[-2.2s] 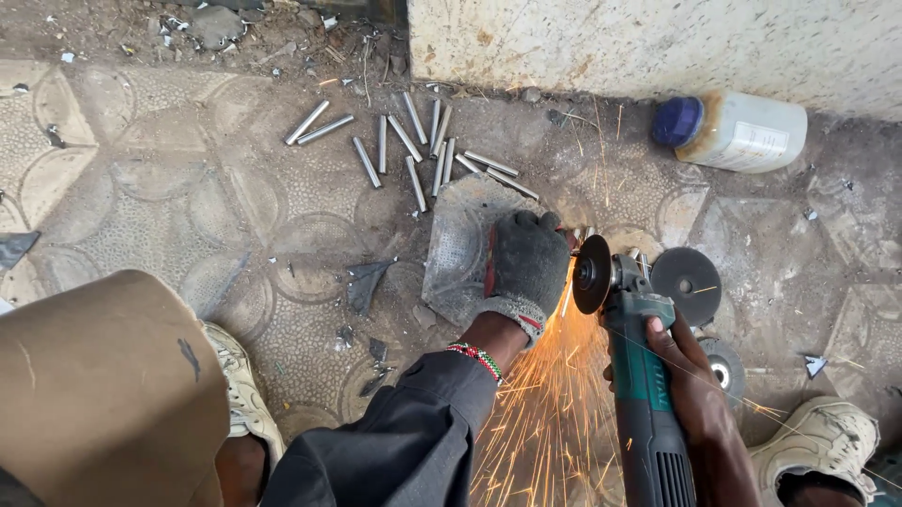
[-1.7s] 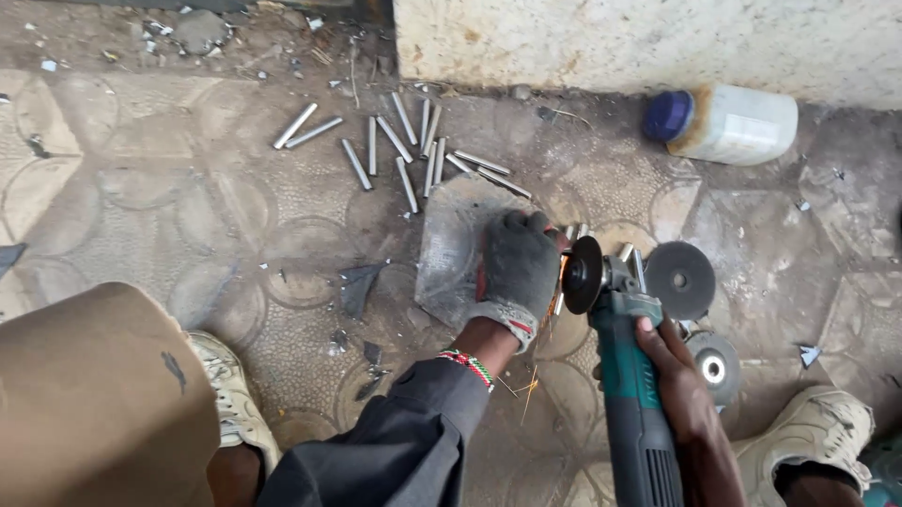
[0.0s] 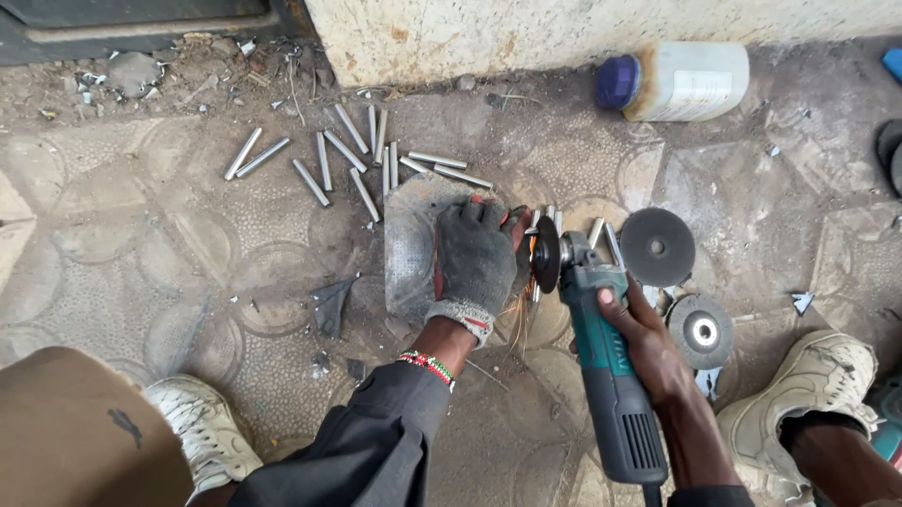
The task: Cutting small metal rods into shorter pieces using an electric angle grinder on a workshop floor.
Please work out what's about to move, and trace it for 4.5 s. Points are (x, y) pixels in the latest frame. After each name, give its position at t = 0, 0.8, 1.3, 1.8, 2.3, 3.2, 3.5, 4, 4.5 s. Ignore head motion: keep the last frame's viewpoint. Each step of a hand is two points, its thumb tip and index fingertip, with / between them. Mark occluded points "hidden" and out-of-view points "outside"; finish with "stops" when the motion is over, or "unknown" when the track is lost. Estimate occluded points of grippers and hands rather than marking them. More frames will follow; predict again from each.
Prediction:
teal and black angle grinder: (603, 342) (614, 336) (711, 301) (648, 293) (602, 285) (601, 293) (615, 317) (630, 341) (622, 345)
short silver metal rod: (528, 231) (533, 225) (596, 226) (578, 238) stops
short silver metal rod: (365, 194) (365, 194) (365, 194) (365, 194) (371, 187) (382, 171) (476, 190) (512, 237) (515, 233)
left hand: (515, 221)/(510, 224) (522, 225)/(523, 207) (574, 225)/(593, 184) (503, 149)/(494, 114) (351, 167)/(355, 170) (361, 184)/(361, 191) (471, 197)/(461, 189) (521, 239)/(501, 244) (499, 240)/(498, 237)
right hand: (607, 288)/(609, 254) (591, 283)/(611, 251) (763, 261)/(691, 255) (703, 256)/(635, 239) (648, 248)/(590, 234) (645, 254)/(588, 242) (655, 274)/(601, 270) (636, 294)/(640, 260) (627, 285)/(623, 258)

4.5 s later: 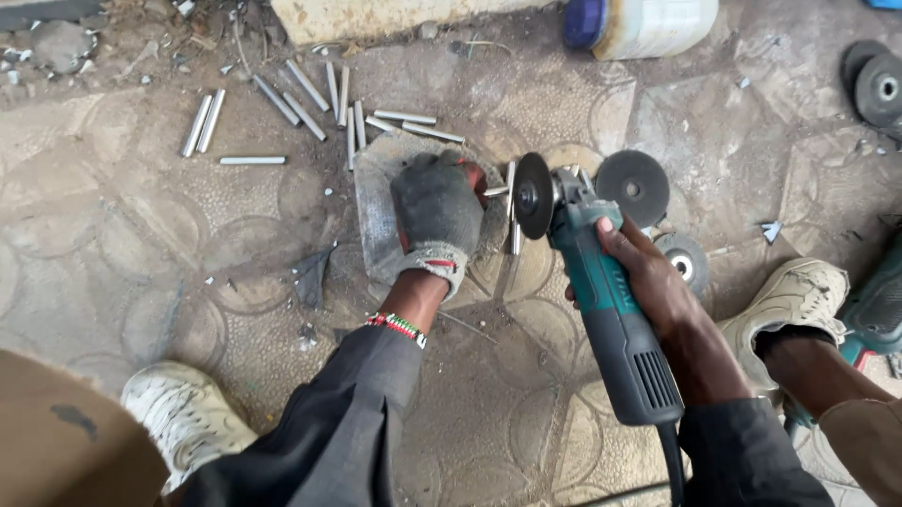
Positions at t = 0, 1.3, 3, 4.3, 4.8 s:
short silver metal rod: (493, 192) (499, 192) (506, 173) (509, 181) (511, 184)
left hand: (476, 197)/(475, 194) (459, 189)/(474, 199) (501, 172)/(479, 178) (443, 158)/(456, 153) (453, 168)/(450, 159)
right hand: (602, 225)/(599, 202) (590, 235)/(576, 215) (613, 227)/(595, 211) (584, 227)/(596, 201) (582, 223)/(586, 201)

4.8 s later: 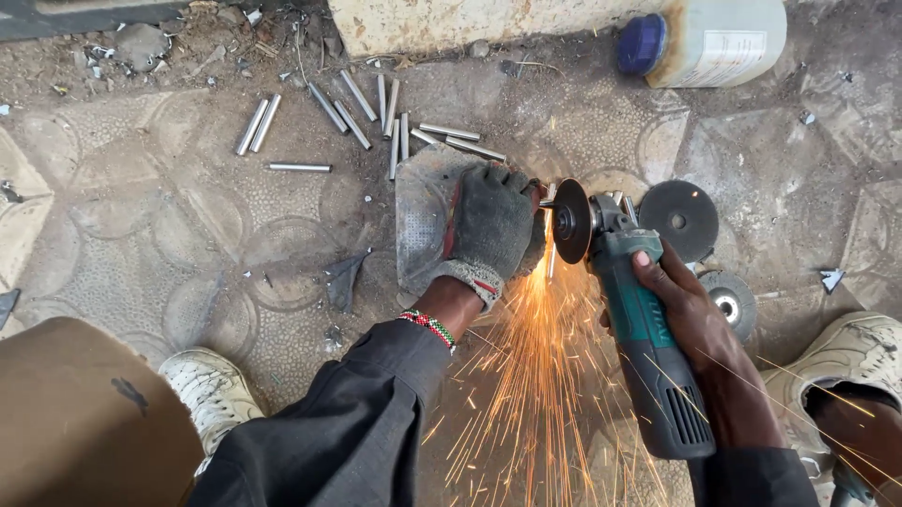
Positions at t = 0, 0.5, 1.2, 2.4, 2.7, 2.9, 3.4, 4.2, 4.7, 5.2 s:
teal and black angle grinder: (641, 318) (634, 335) (639, 319) (631, 315) (631, 317) (631, 312) (632, 307) (653, 301) (649, 298) (644, 294)
short silver metal rod: (547, 206) (549, 213) (543, 200) (538, 201) (539, 202) (539, 203) (544, 205) (546, 193) (511, 164) (496, 233)
left hand: (489, 185)/(486, 176) (528, 205)/(517, 211) (520, 193)/(520, 198) (519, 209)/(526, 195) (529, 198)/(526, 199) (511, 208)/(525, 208) (532, 198)/(530, 201) (538, 196)/(550, 165) (512, 207)/(510, 162) (515, 215)/(533, 215)
right hand: (620, 254)/(625, 230) (633, 264)/(629, 239) (642, 260)/(641, 231) (633, 267)/(632, 232) (636, 268)/(634, 234) (622, 266)/(628, 229) (613, 261)/(631, 225) (671, 259)/(664, 229) (670, 255)/(661, 226) (667, 254)/(650, 227)

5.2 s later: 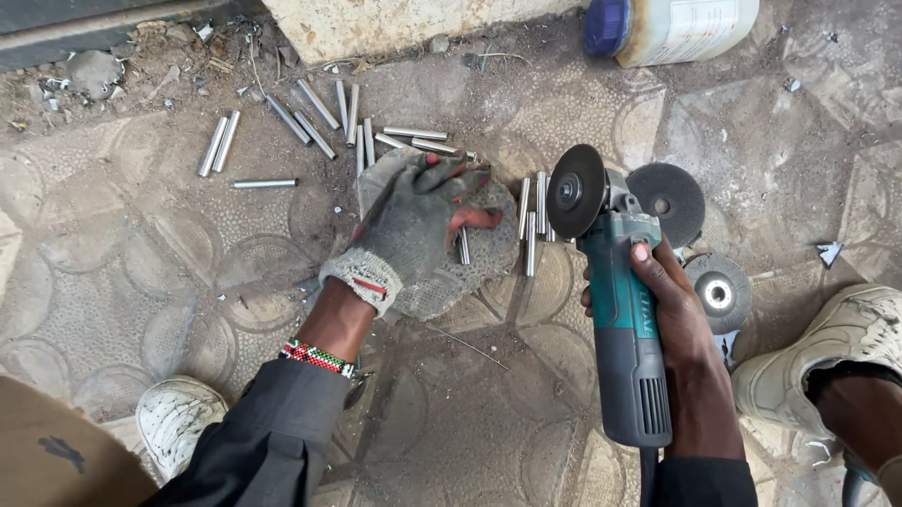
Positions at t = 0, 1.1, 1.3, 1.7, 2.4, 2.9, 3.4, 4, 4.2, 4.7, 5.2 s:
teal and black angle grinder: (622, 296) (619, 317) (622, 329) (621, 325) (611, 337) (609, 333) (613, 326) (610, 320) (615, 321) stops
short silver metal rod: (462, 242) (510, 202) (512, 212) (510, 200) (510, 205) (506, 206) (505, 205) (504, 210) (506, 204) (503, 218) (503, 214)
left hand: (479, 222)/(500, 220) (503, 211)/(506, 188) (508, 201)/(513, 189) (496, 203)/(504, 190) (498, 204)/(501, 189) (481, 207)/(489, 202) (483, 204)/(481, 192) (487, 204)/(482, 191) (482, 207)/(495, 196) (482, 214)/(481, 203) (489, 219)/(482, 198)
right hand: (640, 253)/(625, 222) (622, 283)/(630, 236) (621, 285)/(629, 239) (616, 267)/(623, 241) (590, 274)/(612, 248) (570, 274)/(598, 237) (594, 266)/(610, 232) (583, 263)/(599, 224) (598, 260)/(616, 225) (593, 268)/(608, 232) (609, 273)/(616, 236)

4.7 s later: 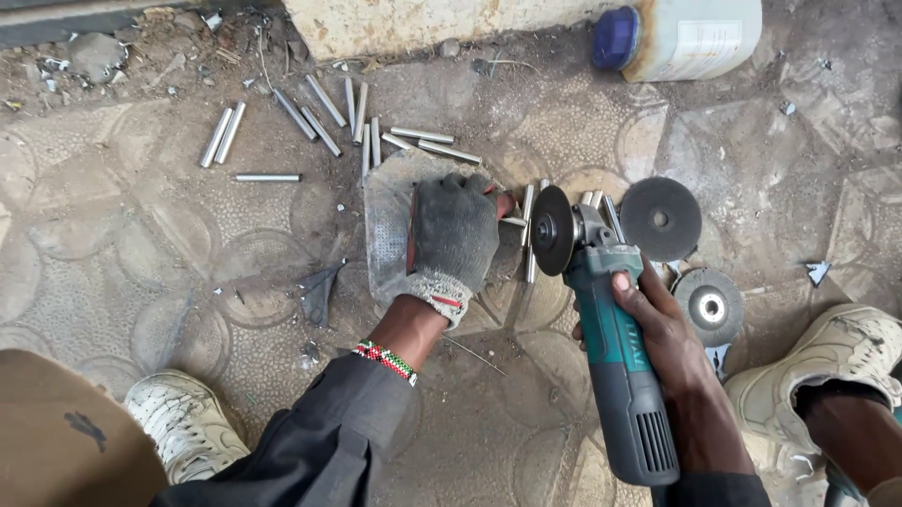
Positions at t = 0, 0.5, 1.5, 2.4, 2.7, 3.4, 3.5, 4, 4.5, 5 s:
teal and black angle grinder: (615, 335) (619, 334) (611, 341) (596, 321) (596, 331) (608, 344) (605, 343) (602, 345) (602, 343) (600, 338)
left hand: (491, 216)/(490, 205) (498, 221)/(492, 200) (485, 205)/(481, 203) (486, 203)/(481, 208) (479, 210)/(497, 196) (491, 200)/(509, 204) (487, 198)/(509, 205) (492, 201)/(505, 207) (497, 201)/(506, 209) (490, 199)/(494, 204)
right hand: (604, 274)/(616, 239) (617, 279)/(622, 244) (584, 286)/(606, 248) (590, 274)/(584, 245) (596, 276)/(589, 251) (600, 289)/(595, 260) (597, 292)/(593, 265) (597, 292)/(588, 269) (595, 290)/(587, 268) (592, 281)/(587, 254)

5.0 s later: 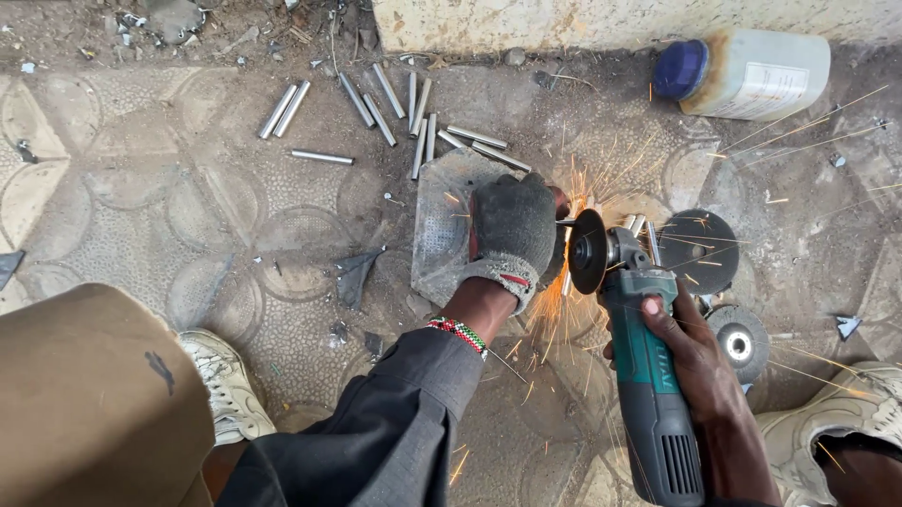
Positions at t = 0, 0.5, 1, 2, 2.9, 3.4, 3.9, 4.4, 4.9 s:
teal and black angle grinder: (644, 358) (645, 344) (653, 341) (683, 329) (675, 325) (726, 327) (716, 328) (682, 311) (663, 318)
short silver metal rod: (564, 223) (563, 220) (569, 223) (572, 212) (588, 206) (656, 191) (642, 197) (616, 232) (616, 232)
left hand: (546, 208)/(549, 213) (547, 213)/(544, 215) (544, 219)/(543, 220) (540, 222)/(574, 174) (549, 210)/(585, 177) (647, 193)/(648, 169) (615, 206)/(627, 153) (544, 152)/(554, 106) (423, 103)/(409, 108)
right hand: (646, 301)/(638, 274) (620, 287)/(646, 249) (629, 293)/(653, 253) (712, 285)/(702, 255) (704, 289)/(688, 262) (779, 301)/(751, 276) (762, 297)/(725, 280) (735, 284)/(676, 269) (708, 280)/(666, 256)

